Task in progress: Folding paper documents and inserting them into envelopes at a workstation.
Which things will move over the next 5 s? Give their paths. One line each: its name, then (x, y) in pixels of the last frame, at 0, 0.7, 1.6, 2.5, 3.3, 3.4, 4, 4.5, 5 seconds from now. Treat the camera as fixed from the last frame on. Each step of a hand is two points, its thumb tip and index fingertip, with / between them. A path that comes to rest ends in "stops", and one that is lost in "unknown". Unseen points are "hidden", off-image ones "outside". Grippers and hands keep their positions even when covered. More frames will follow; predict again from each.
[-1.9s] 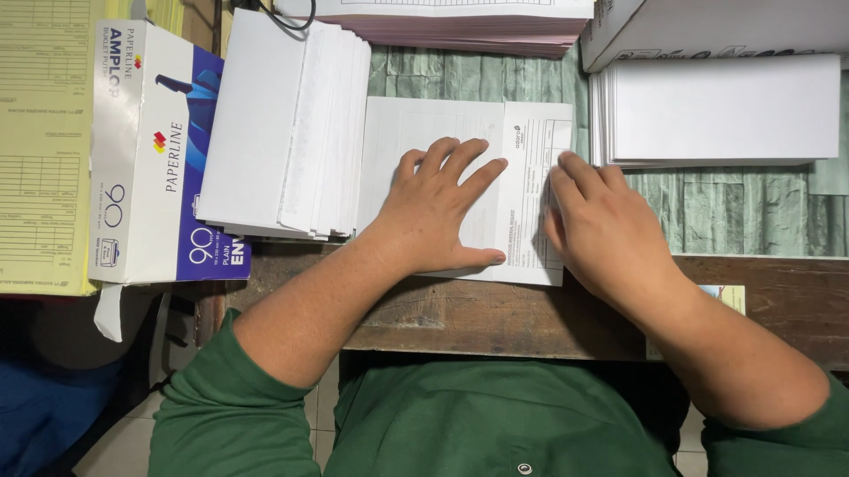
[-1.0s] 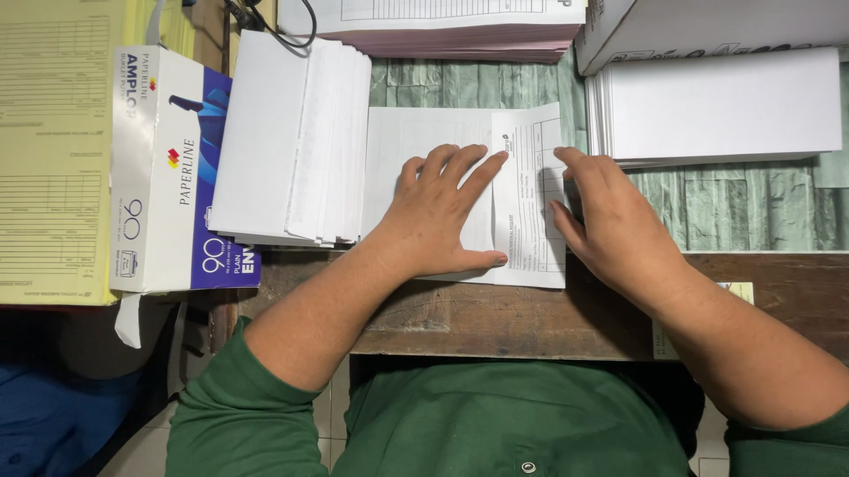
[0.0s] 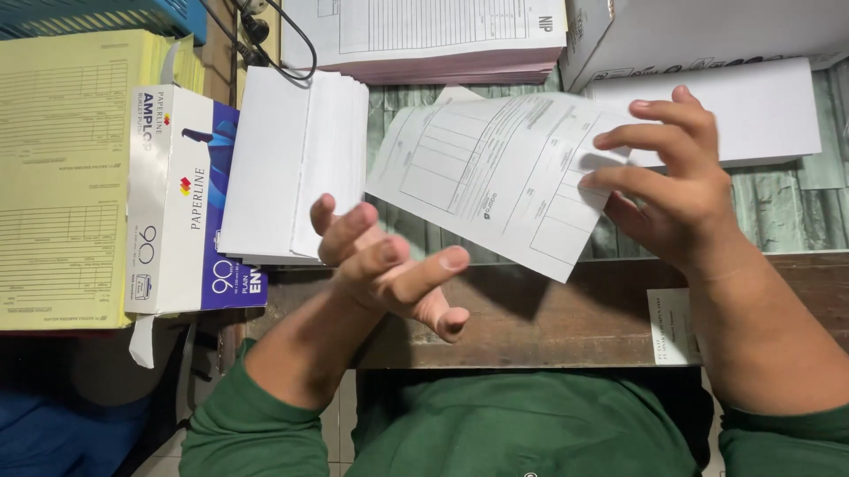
white printed form with logo: (488, 179) (507, 192) (479, 223) (476, 216) (479, 213) (474, 220) (476, 214) (495, 207) (490, 208)
left hand: (464, 324)/(460, 254) (497, 259)/(498, 201) (494, 264)/(493, 183) (500, 309)/(487, 153) (441, 151)/(404, 130) (454, 164)/(396, 121) (466, 179)/(460, 184) (474, 217)/(482, 182) (498, 284)/(480, 169)
right hand: (583, 182)/(592, 184) (573, 206)/(574, 194) (522, 252)/(506, 225) (534, 215)/(566, 126) (556, 216)/(529, 210) (558, 222)/(521, 214) (545, 224)/(512, 209) (552, 221)/(525, 204) (519, 234)/(508, 195)

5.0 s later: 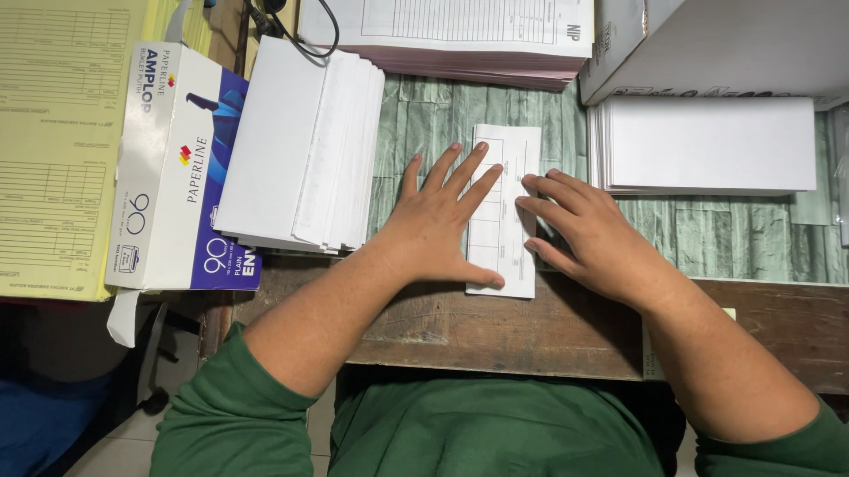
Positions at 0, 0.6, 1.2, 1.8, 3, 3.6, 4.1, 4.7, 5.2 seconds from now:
white printed form with logo: (503, 212) (509, 201) (522, 175) (507, 191) (526, 125) stops
white envelope with patterned flap: (711, 143) (711, 143) (712, 143) (738, 128) (579, 181) (559, 202) (526, 247) (582, 245) (565, 196)
left hand: (502, 288)/(494, 171) (493, 248)/(494, 183) (516, 227)/(500, 159) (513, 227)/(509, 171) (491, 196)/(509, 142) (506, 221)/(524, 194) (495, 239)/(526, 197) (465, 188)/(513, 150) (503, 209)/(523, 162)
right hand: (527, 241)/(518, 201) (556, 225)/(532, 193) (703, 196)/(691, 165) (800, 146)/(821, 142) (616, 183)/(655, 117) (603, 186)/(652, 107) (545, 254)/(526, 235) (599, 265)/(616, 238) (604, 279)/(564, 198)

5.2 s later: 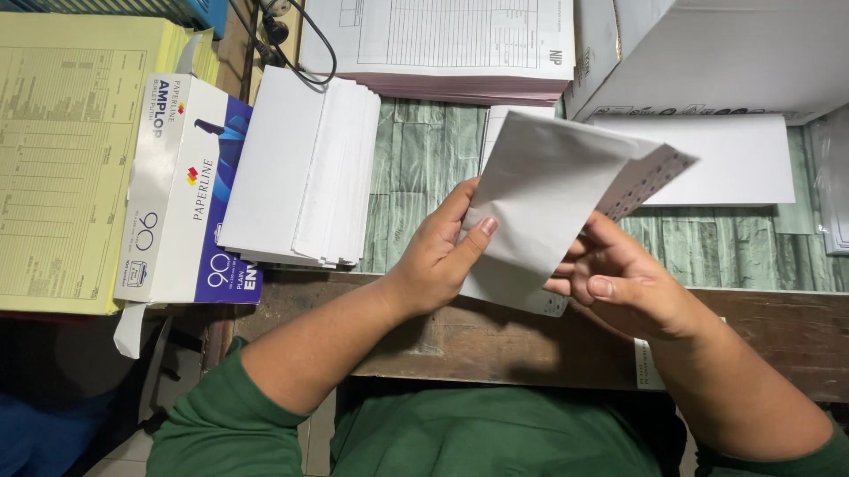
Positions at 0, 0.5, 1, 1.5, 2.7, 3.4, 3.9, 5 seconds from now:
white printed form with logo: (496, 122) (496, 122) (496, 122) (496, 122) (549, 230) (620, 185) (520, 291) (592, 206)
white envelope with patterned flap: (550, 209) (556, 214) (557, 217) (450, 149) (454, 152) (473, 169) (496, 182) (469, 167)
left hand: (492, 222)/(510, 178) (530, 272)/(509, 180) (540, 304)/(495, 161) (460, 190)/(391, 89) (463, 184)/(387, 104) (486, 203)/(406, 113) (498, 217)/(426, 124) (481, 197)/(405, 118)
right hand: (591, 288)/(552, 211) (581, 291)/(537, 228) (616, 276)/(534, 198) (557, 254)/(537, 213) (546, 256)/(537, 258) (644, 202)/(621, 145) (548, 224)/(550, 170) (614, 202)/(624, 148)

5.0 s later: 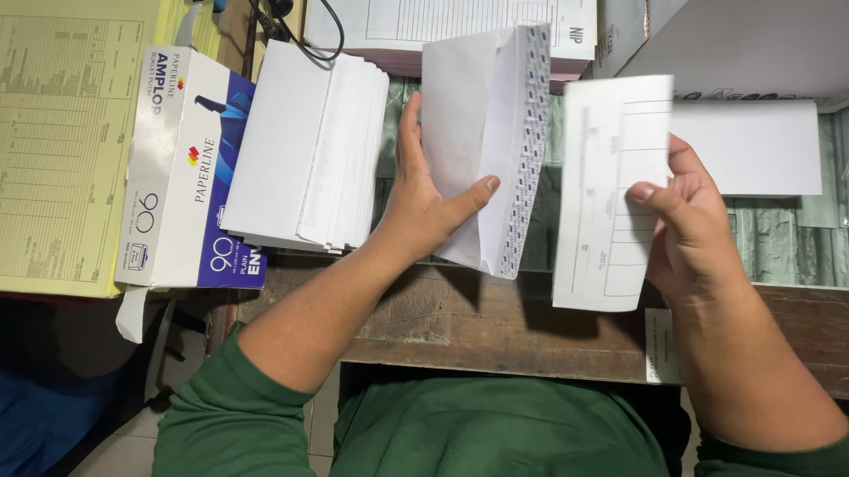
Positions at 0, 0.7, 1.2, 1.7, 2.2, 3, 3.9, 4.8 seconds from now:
white printed form with logo: (612, 193) (664, 197) (609, 198) (579, 184) (591, 187) (596, 179) (597, 169) (576, 181)
white envelope with patterned flap: (480, 150) (497, 160) (494, 155) stops
left hand: (493, 182)/(414, 96) (502, 194)/(427, 100) (503, 195)/(432, 103) (507, 198)/(434, 103) (503, 196)/(430, 104) (511, 203)/(433, 103) (505, 199)/(426, 104) (517, 210)/(435, 103)
right hand: (632, 189)/(644, 132) (736, 168)/(625, 118) (663, 205)/(647, 191) (583, 206)/(582, 144) (593, 192)/(689, 107) (595, 194)/(644, 133) (554, 233)/(626, 134) (554, 234)/(598, 139)

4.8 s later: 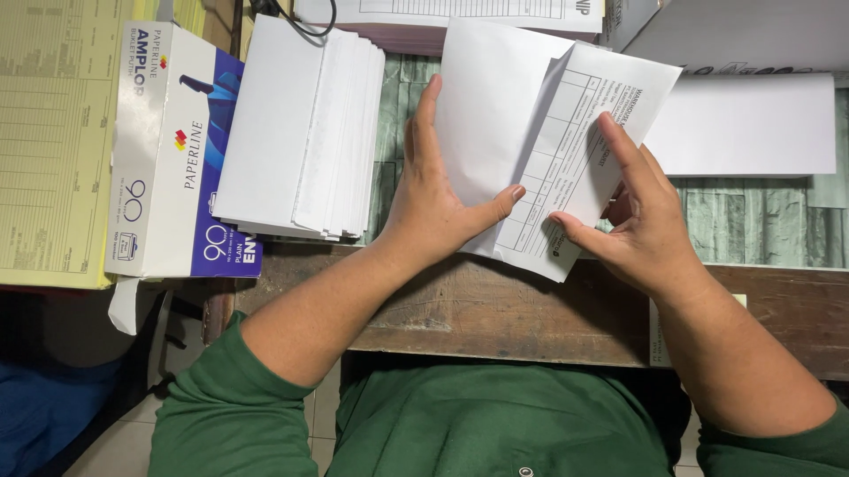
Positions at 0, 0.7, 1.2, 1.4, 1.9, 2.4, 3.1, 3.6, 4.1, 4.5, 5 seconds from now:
white envelope with patterned flap: (499, 133) (504, 130) (536, 144) (537, 155) (538, 169) (535, 186) (515, 175) (552, 129) (291, 142) (291, 137) (297, 132)
left hand: (521, 194)/(435, 80) (527, 200)/(437, 83) (537, 217)/(459, 87) (497, 171)/(477, 101) (494, 171)/(487, 108) (525, 209)/(494, 119) (498, 178)/(479, 122) (482, 160)/(522, 189) (517, 313)/(499, 286) (514, 302)/(499, 283) (517, 292)/(499, 284)
right hand: (559, 218)/(606, 117) (557, 220)/(603, 121) (567, 210)/(600, 126) (568, 207)/(585, 125) (576, 191)/(600, 122) (558, 203)/(581, 146) (551, 211)/(537, 188) (568, 143)/(573, 143) (305, 167)/(304, 173) (330, 159)/(293, 144) (336, 159)/(299, 142)

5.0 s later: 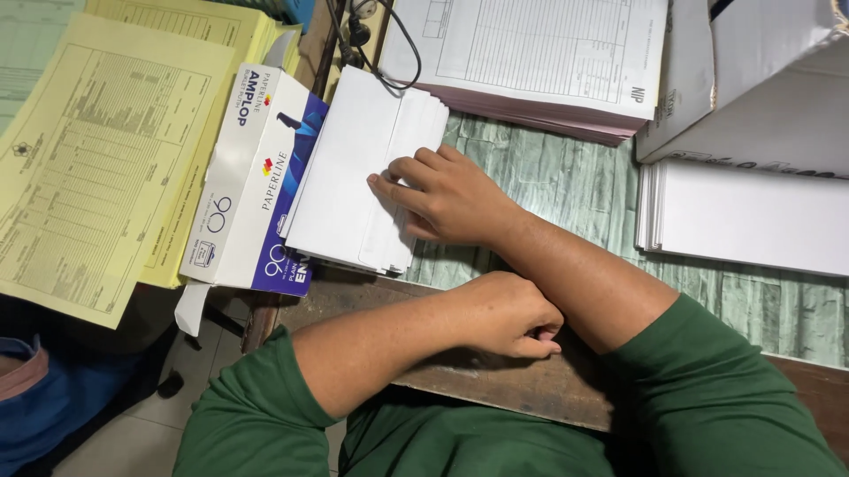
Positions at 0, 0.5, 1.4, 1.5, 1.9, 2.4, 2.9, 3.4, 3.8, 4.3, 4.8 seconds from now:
white NIP form: (527, 49) (523, 40) (531, 68) (536, 105) (647, 213) (563, 255) (555, 258) (523, 249) stops
left hand: (555, 350)/(536, 339) (555, 340)/(546, 330) (575, 322)/(573, 322) (572, 315)/(573, 317) (577, 340)/(601, 305) (548, 287)/(558, 227) (545, 288)/(543, 226) (546, 288)/(543, 226) (546, 286)/(558, 226) (550, 294)/(556, 232) (550, 294)/(557, 225)
right hand: (402, 202)/(373, 183) (604, 130)/(584, 81) (688, 123)/(675, 110) (693, 171)/(698, 145) (773, 210)/(777, 173) (732, 217)/(763, 165) (681, 285)/(718, 248) (601, 307)/(588, 267) (582, 299)/(574, 267) (582, 245)/(601, 210) (599, 386)/(602, 380)

